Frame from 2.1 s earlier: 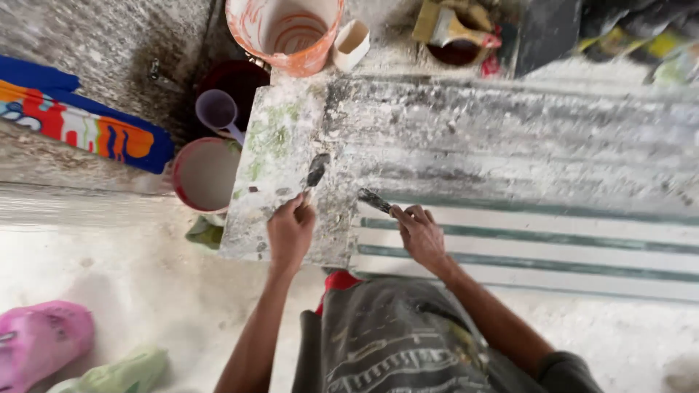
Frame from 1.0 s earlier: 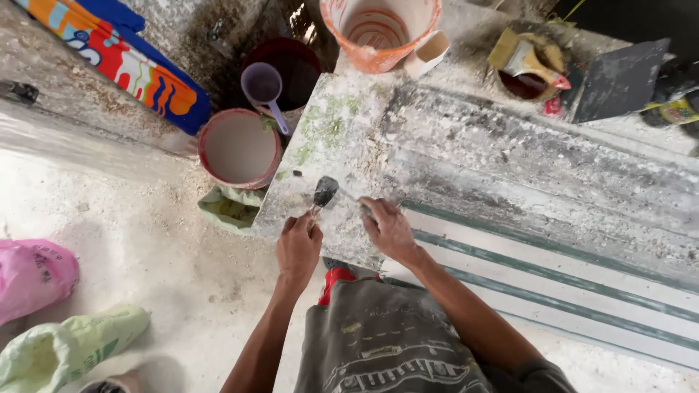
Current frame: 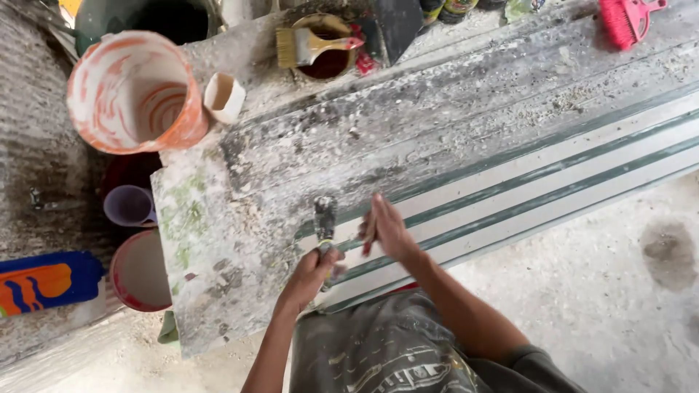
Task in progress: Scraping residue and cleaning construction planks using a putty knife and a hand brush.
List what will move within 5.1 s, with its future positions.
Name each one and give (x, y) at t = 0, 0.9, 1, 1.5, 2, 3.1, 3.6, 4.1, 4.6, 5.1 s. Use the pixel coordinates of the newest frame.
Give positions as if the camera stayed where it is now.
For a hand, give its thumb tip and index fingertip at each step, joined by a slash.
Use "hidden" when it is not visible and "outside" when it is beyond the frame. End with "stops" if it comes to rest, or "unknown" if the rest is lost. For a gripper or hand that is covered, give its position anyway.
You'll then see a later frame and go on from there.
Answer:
red-handled putty knife: (369, 231) (454, 94) stops
putty knife with yellow and black handle: (325, 238) (442, 137) (476, 133) (476, 136) (525, 124) (690, 65) outside outside outside outside
left hand: (335, 249)/(339, 259) (433, 144)/(438, 136) (465, 135)/(468, 129) (469, 142)/(475, 133) (521, 129)/(528, 119) (676, 72)/(683, 64) outside outside outside outside
right hand: (376, 194)/(369, 197) (518, 206)/(525, 193) (517, 223)/(523, 211) (572, 242)/(573, 237) (677, 221)/(675, 215) outside outside outside outside outside

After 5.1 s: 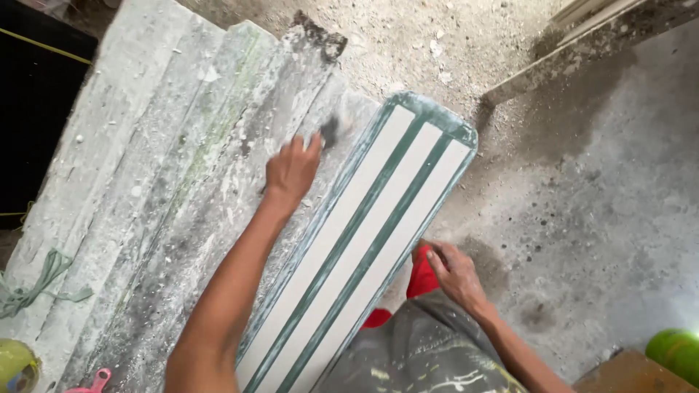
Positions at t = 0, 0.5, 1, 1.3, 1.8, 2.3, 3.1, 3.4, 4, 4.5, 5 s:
putty knife with yellow and black handle: (319, 143) (252, 236) (344, 235) (290, 233) outside outside outside outside outside outside outside
pink hand brush: (93, 385) (93, 385) (93, 385) (93, 385) (93, 385) (93, 385) (71, 385) outside outside outside outside
left hand: (313, 157)/(310, 144) (253, 248)/(246, 234) (354, 258)/(332, 247) (355, 308)/(315, 305) outside outside outside outside outside outside outside
right hand: (427, 258)/(428, 246) (474, 207)/(471, 200) (361, 234)/(358, 230) (297, 245)/(295, 240) outside outside outside outside outside outside outside

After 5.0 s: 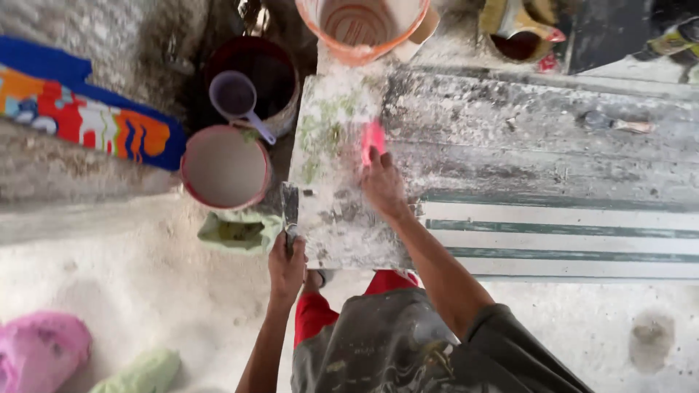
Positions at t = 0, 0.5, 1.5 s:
putty knife with yellow and black handle: (291, 222) (276, 191) (346, 100)
pink hand brush: (374, 146) (375, 156) (405, 170)
left hand: (301, 237)/(299, 238) (286, 205)/(286, 208) (326, 141)/(311, 125)
right hand: (367, 168)/(368, 155) (375, 175)/(375, 155) (401, 172)/(403, 169)

